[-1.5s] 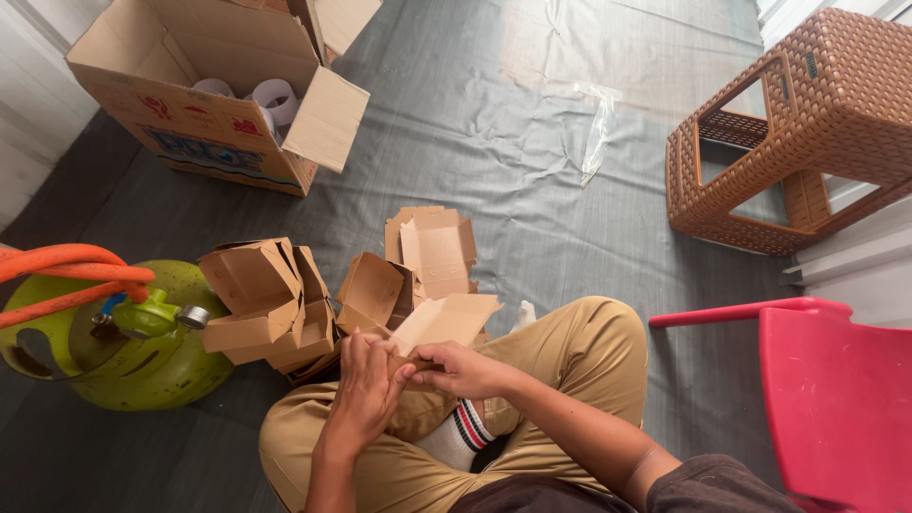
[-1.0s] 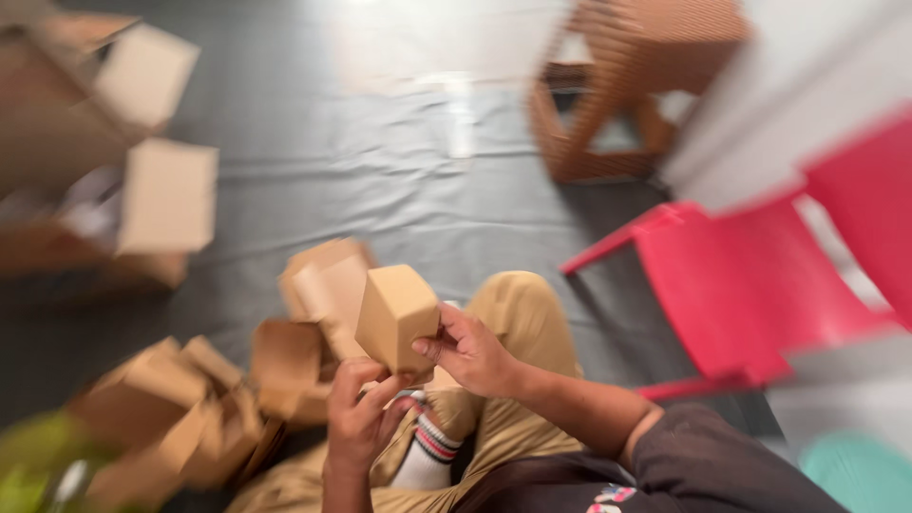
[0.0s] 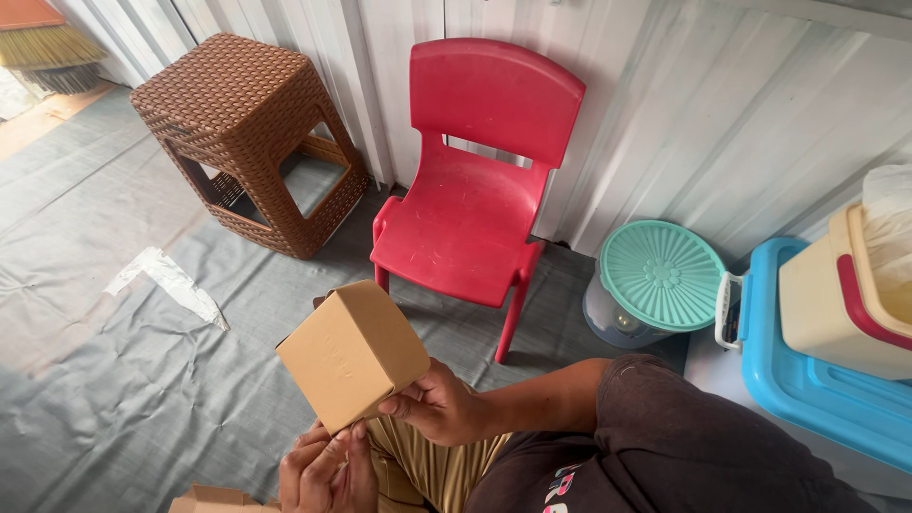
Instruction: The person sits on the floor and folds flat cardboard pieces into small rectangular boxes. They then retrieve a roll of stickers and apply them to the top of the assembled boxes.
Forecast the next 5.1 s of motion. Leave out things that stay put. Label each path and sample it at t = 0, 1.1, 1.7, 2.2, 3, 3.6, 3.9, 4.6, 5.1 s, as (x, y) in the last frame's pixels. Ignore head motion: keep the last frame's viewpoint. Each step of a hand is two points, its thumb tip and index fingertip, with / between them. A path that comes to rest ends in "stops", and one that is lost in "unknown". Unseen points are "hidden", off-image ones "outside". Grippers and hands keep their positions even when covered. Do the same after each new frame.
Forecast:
brown cardboard clamshell box: (352, 355) outside outside outside outside outside outside outside outside
left hand: (359, 420)/(348, 436) outside outside outside outside outside outside outside outside
right hand: (388, 408)/(369, 389) outside outside outside outside outside outside outside outside

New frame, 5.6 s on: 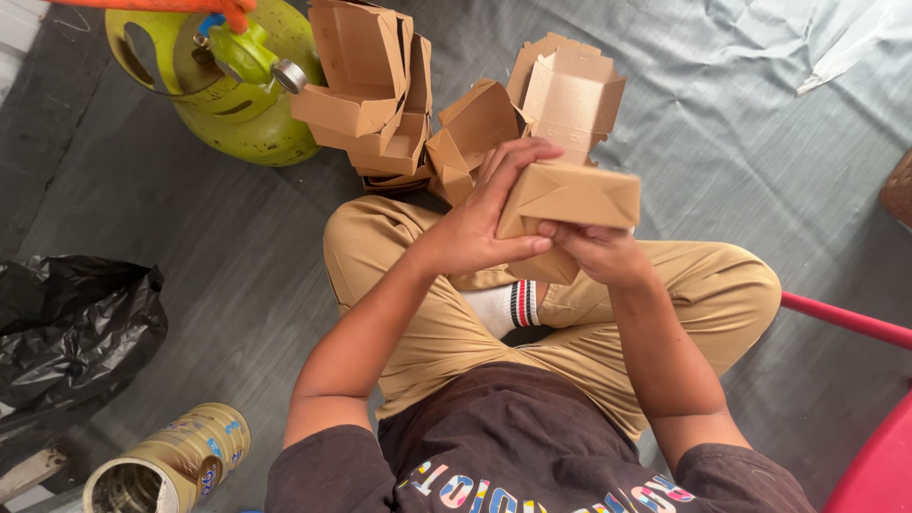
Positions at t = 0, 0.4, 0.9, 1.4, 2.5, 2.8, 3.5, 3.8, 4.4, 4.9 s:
brown cardboard clamshell box: (567, 211) (579, 185) (575, 200) (563, 170) (545, 213) (559, 224) (567, 214) (562, 213) (568, 177) (618, 185)
left hand: (552, 248)/(549, 148) (578, 274)/(545, 165) (558, 271)/(549, 150) (485, 202)/(493, 111) (530, 215)/(542, 163) (542, 217)/(532, 179) (550, 216)/(533, 178) (541, 220)/(534, 176) (575, 231)/(555, 153) (562, 258)/(565, 225)
right hand: (549, 225)/(538, 220) (650, 205)/(569, 157) (569, 192)/(581, 153) (524, 242)/(522, 217) (566, 217)/(562, 213) (568, 224)/(563, 217) (568, 216)/(568, 207) (566, 215)/(565, 213) (579, 192)/(581, 173) (623, 218)/(629, 185)

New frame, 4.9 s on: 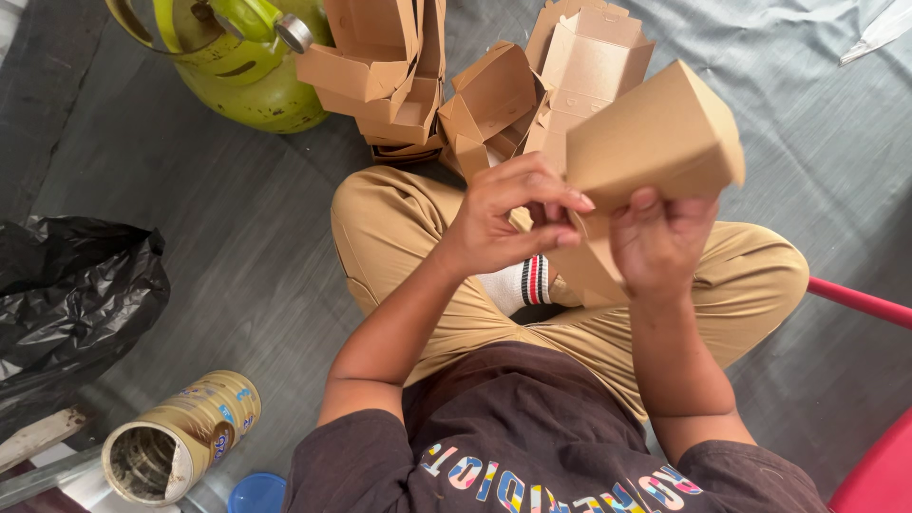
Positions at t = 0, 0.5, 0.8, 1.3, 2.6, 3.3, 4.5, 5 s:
brown cardboard clamshell box: (644, 160) (649, 159) (655, 170) (609, 175) (574, 151) (496, 102) stops
brown cardboard clamshell box: (587, 71) (587, 71) (587, 71) (587, 71) (587, 71) (587, 104) (742, 85) (669, 118)
left hand: (579, 237)/(584, 202) (585, 224)/(579, 214) (589, 227)/(580, 219) (580, 237)/(559, 141) (520, 187)/(507, 131) (459, 92)/(439, 55) (610, 211)/(597, 187) (589, 185)/(574, 173)
right hand: (646, 195)/(655, 160) (627, 232)/(632, 201) (629, 241)/(632, 213) (624, 228)/(629, 191) (574, 161)/(579, 152) (523, 154)/(560, 136) (629, 181)/(661, 145) (637, 186)/(629, 166)

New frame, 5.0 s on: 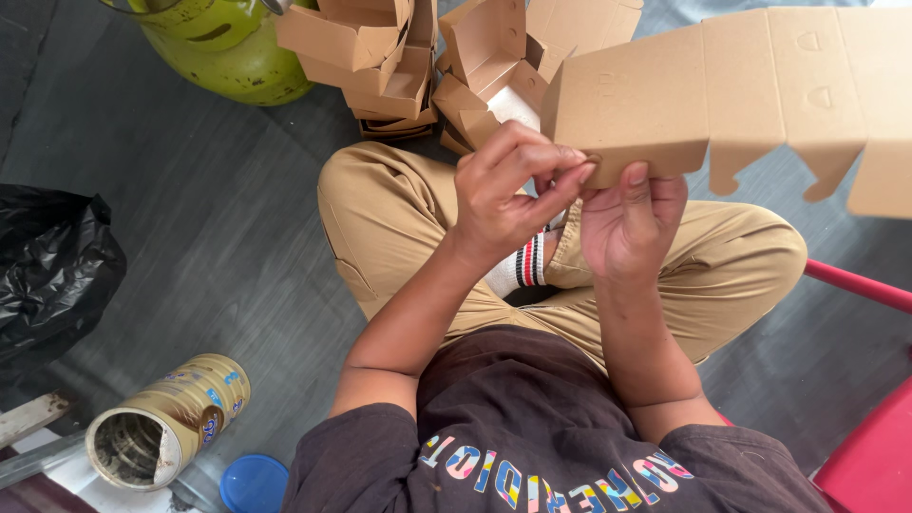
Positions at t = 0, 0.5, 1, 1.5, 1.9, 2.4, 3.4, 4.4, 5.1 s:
brown cardboard clamshell box: (734, 97) (662, 94) (657, 133) (550, 81) (614, 132) (594, 163) (748, 59) (775, 194) (774, 203)
left hand: (591, 168)/(576, 155) (586, 226)/(584, 123) (564, 286)/(587, 201) (582, 182)/(573, 135) (547, 220)/(567, 192) (531, 216)/(541, 204) (593, 244)/(602, 137) (588, 236)/(621, 138) (554, 217)/(568, 181)
right hand: (641, 168)/(633, 147) (649, 191)/(647, 152) (606, 221)/(607, 179) (588, 209)/(580, 193) (567, 198)/(554, 208) (544, 204)/(535, 216) (599, 159)/(587, 160) (569, 215)/(567, 214) (571, 222)/(570, 220)

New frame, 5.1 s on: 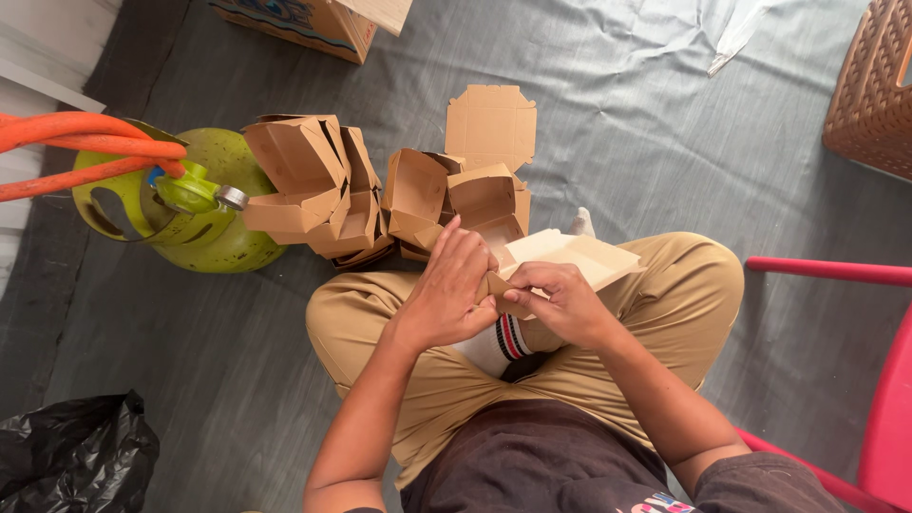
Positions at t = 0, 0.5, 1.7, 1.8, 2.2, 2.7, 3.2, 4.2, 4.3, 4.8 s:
brown cardboard clamshell box: (556, 268) (543, 237) (548, 242) (546, 242) (514, 256) (604, 210) (577, 215) (539, 186) (475, 187) (524, 264)
left hand: (487, 298)/(486, 267) (512, 299)/(489, 261) (515, 307)/(492, 304) (511, 306)/(491, 304) (497, 332)/(458, 209) (501, 303)/(504, 261) (489, 281)/(471, 284) (502, 318)/(489, 259) (506, 270)/(465, 223) (511, 306)/(516, 283)
right hand: (507, 296)/(507, 295) (507, 288)/(507, 280) (532, 312)/(519, 297) (538, 313)/(525, 298) (515, 336)/(496, 313) (535, 269)/(523, 255) (538, 289)/(532, 265) (511, 283)/(508, 245) (511, 279)/(499, 258) (530, 283)/(518, 284)

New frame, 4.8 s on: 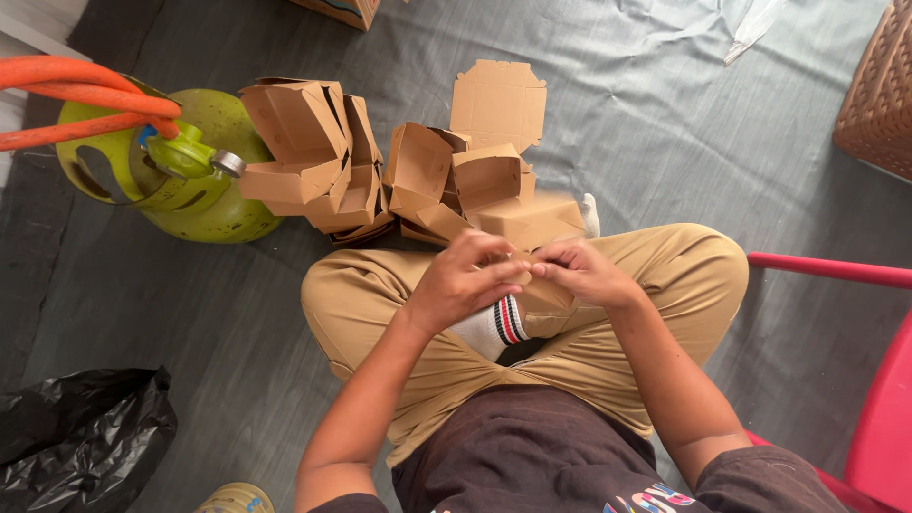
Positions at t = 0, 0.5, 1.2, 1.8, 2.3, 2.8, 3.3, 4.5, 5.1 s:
brown cardboard clamshell box: (532, 249) (532, 268) (523, 240) (505, 242) (511, 243) (513, 226) (534, 236) (534, 203) (493, 265)
left hand: (517, 292)/(524, 268) (500, 285)/(507, 269) (491, 263)/(490, 256) (494, 297)/(492, 182) (498, 300)/(507, 206) (531, 292)/(477, 188) (528, 307)/(479, 198) (440, 277)/(433, 174) (480, 263)/(479, 229)
right hand: (535, 270)/(522, 270) (520, 263)/(513, 273) (511, 239)/(507, 250) (501, 266)/(500, 272) (503, 277)/(501, 280) (524, 246)/(513, 234) (542, 266)/(510, 245) (516, 265)/(500, 257) (505, 264)/(497, 262)

